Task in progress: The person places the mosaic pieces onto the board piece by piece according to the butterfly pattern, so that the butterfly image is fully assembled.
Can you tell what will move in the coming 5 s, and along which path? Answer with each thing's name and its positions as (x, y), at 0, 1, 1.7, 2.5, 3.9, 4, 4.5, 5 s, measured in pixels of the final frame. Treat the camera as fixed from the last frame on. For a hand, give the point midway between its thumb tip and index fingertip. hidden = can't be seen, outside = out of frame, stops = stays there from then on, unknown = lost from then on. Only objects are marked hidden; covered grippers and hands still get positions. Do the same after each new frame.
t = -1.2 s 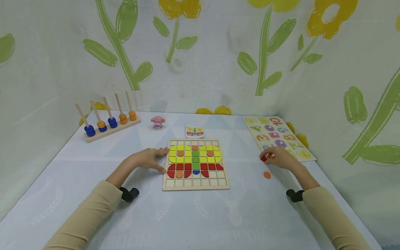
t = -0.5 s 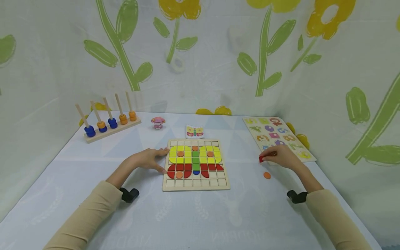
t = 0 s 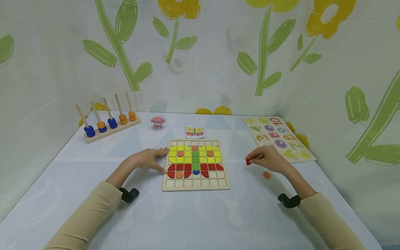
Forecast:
orange round mosaic piece: (267, 174) (267, 174) (267, 174) (251, 171) (213, 174) stops
right hand: (248, 162) (250, 167) (266, 176) (250, 172) (211, 175) (211, 175) (226, 168) (244, 166)

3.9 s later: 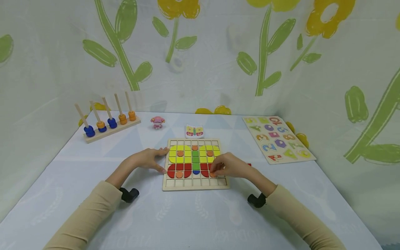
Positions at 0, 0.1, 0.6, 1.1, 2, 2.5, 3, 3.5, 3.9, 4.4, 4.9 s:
red quarter-circle mosaic piece: (249, 165) (249, 165) (249, 165) (249, 165) (248, 167) (232, 167) (221, 173) stops
right hand: (211, 175) (211, 175) (226, 168) (244, 166) (246, 166) (232, 165) (219, 171) (219, 174) (219, 175) (219, 173) (225, 140)

